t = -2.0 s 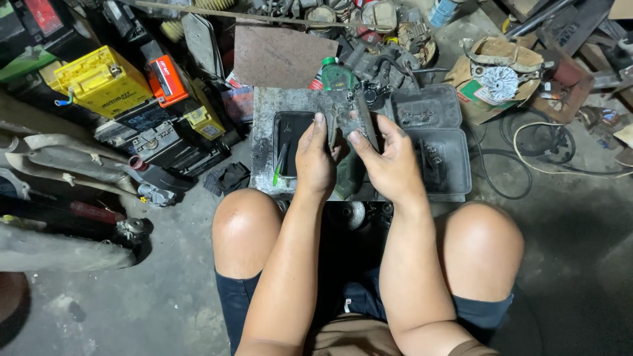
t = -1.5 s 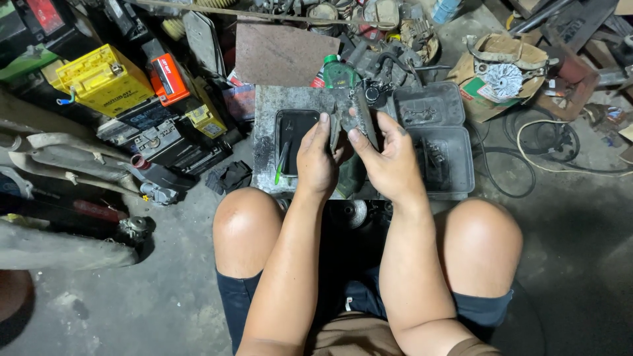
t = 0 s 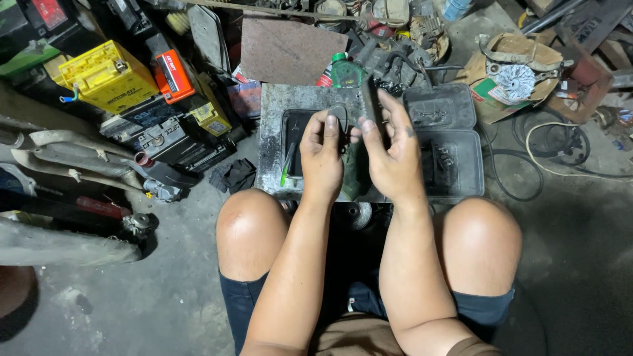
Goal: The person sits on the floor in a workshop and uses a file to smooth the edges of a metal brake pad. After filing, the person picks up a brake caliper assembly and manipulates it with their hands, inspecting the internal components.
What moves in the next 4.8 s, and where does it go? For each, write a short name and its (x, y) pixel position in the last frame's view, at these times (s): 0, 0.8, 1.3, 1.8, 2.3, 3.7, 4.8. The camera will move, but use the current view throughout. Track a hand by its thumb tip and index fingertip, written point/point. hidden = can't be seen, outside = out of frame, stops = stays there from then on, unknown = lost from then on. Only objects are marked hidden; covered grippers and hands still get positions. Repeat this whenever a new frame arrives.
dark flat wire brush: (373, 107) (362, 117) (359, 119) (358, 123) (358, 123) (406, 109) (364, 117)
grey grooved brake pad: (338, 121) (337, 116) (334, 115) (331, 117) (331, 117) (366, 130) (343, 117)
left hand: (329, 118)/(341, 116) (341, 119)/(338, 117) (339, 117)/(335, 115) (331, 117)/(330, 117) (329, 117)/(330, 119) (357, 131)/(355, 117) (341, 117)/(338, 116)
right hand: (368, 122)/(376, 92) (350, 135)/(364, 98) (352, 138)/(364, 104) (351, 146)/(362, 110) (348, 148)/(359, 111) (380, 120)/(386, 102) (370, 133)/(365, 102)

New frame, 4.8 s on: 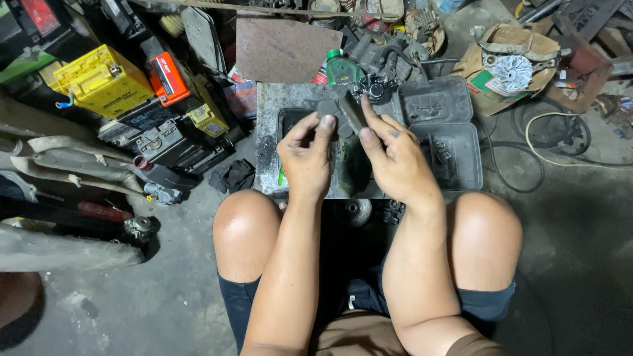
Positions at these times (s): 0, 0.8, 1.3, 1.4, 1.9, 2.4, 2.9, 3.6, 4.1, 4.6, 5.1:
dark flat wire brush: (356, 117) (358, 113) (364, 109) (367, 108) (364, 117) (386, 94) (377, 118) (383, 123) (393, 131) (385, 131) (390, 132)
grey grooved brake pad: (335, 117) (340, 122) (348, 125) (350, 124) (347, 129) (356, 132) (338, 142) (327, 127) (333, 125) stops
left hand: (334, 117)/(331, 116) (340, 122)/(341, 121) (350, 124)/(350, 128) (348, 124)/(351, 126) (346, 127)/(349, 131) (352, 129)/(361, 132) (333, 128)/(342, 142) (327, 118)/(327, 124) (335, 118)/(335, 122) stops
right hand: (363, 132)/(357, 102) (352, 129)/(356, 96) (356, 126)/(365, 99) (362, 123)/(368, 94) (359, 132)/(364, 95) (392, 108)/(379, 101) (360, 127)/(368, 123) (378, 135)/(391, 126) (379, 163)/(398, 138) (376, 163)/(391, 141) (381, 165)/(397, 140)

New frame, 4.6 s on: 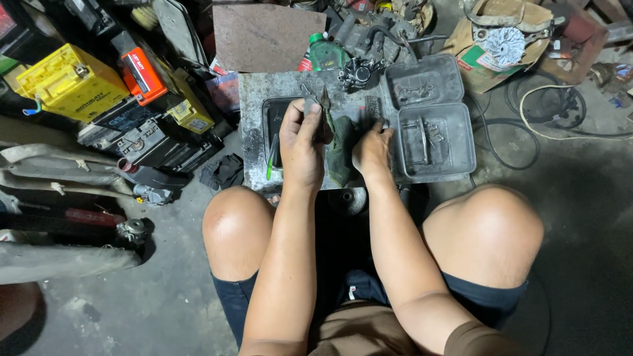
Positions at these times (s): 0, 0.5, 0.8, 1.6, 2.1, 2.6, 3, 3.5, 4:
grey grooved brake pad: (316, 114) (313, 116) (313, 115) (322, 107) (327, 103) (331, 93) (335, 92) stops
left hand: (317, 107)/(318, 111) (318, 107)/(318, 112) (317, 107)/(318, 111) (314, 105)/(312, 116) (303, 105)/(308, 102) (299, 103)/(310, 97) (302, 105)/(322, 109) (306, 104)/(325, 112) (306, 102)/(321, 108)
right hand: (367, 149)/(381, 125) (372, 150)/(387, 123) (371, 150)/(387, 124) (337, 117)/(340, 112) (350, 103)/(343, 100) (366, 92)/(353, 85) (369, 91)/(354, 100) (377, 87)/(358, 114) (369, 86)/(359, 104)

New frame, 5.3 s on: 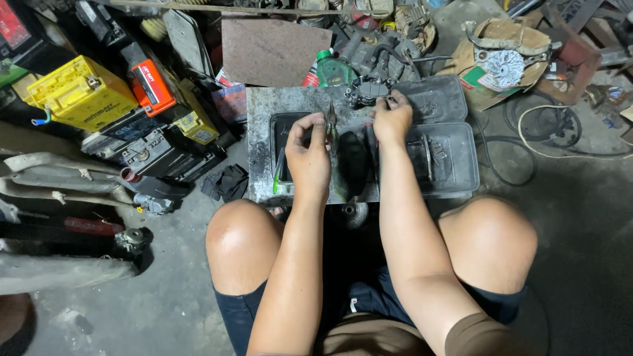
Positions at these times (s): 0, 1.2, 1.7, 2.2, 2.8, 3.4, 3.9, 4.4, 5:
brake pad with two eyelet arms: (423, 112) hidden hidden hidden hidden (416, 109) (435, 84) (372, 100) (317, 135)
left hand: (321, 122)/(323, 117) (324, 122)/(327, 119) (325, 123)/(328, 119) (327, 125)/(330, 120) (328, 126)/(331, 121) (331, 127)/(333, 122) (334, 127)/(337, 122) (341, 128)/(343, 123) (297, 118)/(312, 132)
right hand: (381, 99)/(393, 94) (414, 90)/(435, 90) (414, 101)/(435, 94) (422, 108)/(433, 95) (416, 105)/(421, 95) (411, 112)/(414, 102) (431, 92)/(437, 87) (384, 96)/(376, 84) (326, 130)/(323, 116)

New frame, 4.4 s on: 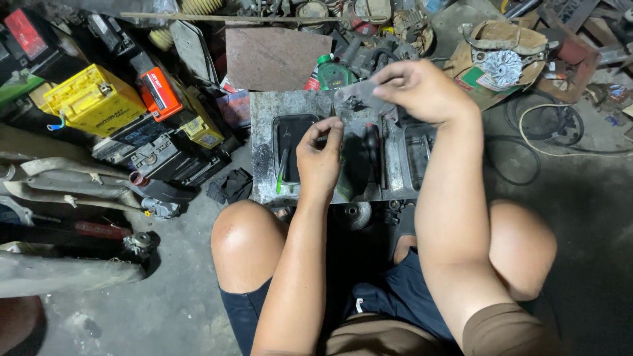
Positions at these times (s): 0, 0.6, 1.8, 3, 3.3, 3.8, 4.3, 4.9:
dark flat wire brush: (384, 153) (384, 153) (384, 153) (377, 128) (352, 111) (332, 133) (333, 130) (323, 113)
brake pad with two eyelet arms: (364, 95) (316, 126) (295, 132) (302, 124) (309, 124) (299, 121) (303, 123) (309, 119)
left hand: (339, 128)/(341, 124) (296, 119)/(311, 132) (272, 122)/(289, 127) (293, 120)/(296, 119) (304, 122)/(301, 108) (291, 124)/(285, 109) (300, 122)/(292, 111) (308, 125)/(301, 114)
right hand: (381, 97)/(372, 85) (324, 131)/(321, 117) (343, 149)/(358, 135) (388, 149)/(383, 145) (371, 127)/(360, 110) (339, 148)/(330, 122) (340, 146)/(336, 118) (339, 131)/(335, 100)

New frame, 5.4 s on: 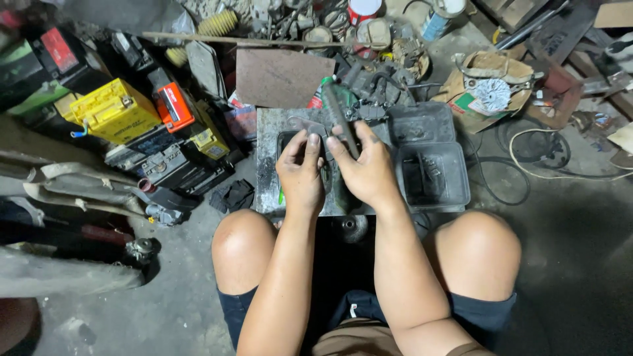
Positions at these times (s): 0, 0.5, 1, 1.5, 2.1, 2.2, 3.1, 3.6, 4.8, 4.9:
dark flat wire brush: (339, 119) (346, 102) (366, 70) (364, 60) (374, 56) (374, 57) (422, 92) (372, 118) (357, 118) (352, 124)
brake pad with two eyelet arms: (315, 133) (329, 106) (349, 73) (349, 60) (357, 58) (359, 65) (347, 122) (327, 123) (329, 133) (333, 137)
left hand: (315, 136)/(308, 131) (332, 115)/(324, 107) (350, 89)/(350, 80) (347, 76)/(350, 70) (355, 75)/(354, 68) (355, 81)/(355, 72) (343, 136)/(334, 121) (319, 115)/(315, 107) (314, 124)/(316, 118) (322, 124)/(325, 120)
right hand: (326, 141)/(334, 132) (342, 124)/(346, 123) (352, 87)/(356, 92) (352, 74)/(355, 81) (363, 76)/(363, 82) (365, 81)/(367, 85) (395, 116)/(393, 121) (370, 143)/(371, 125) (360, 146)/(361, 104) (352, 150)/(352, 108)

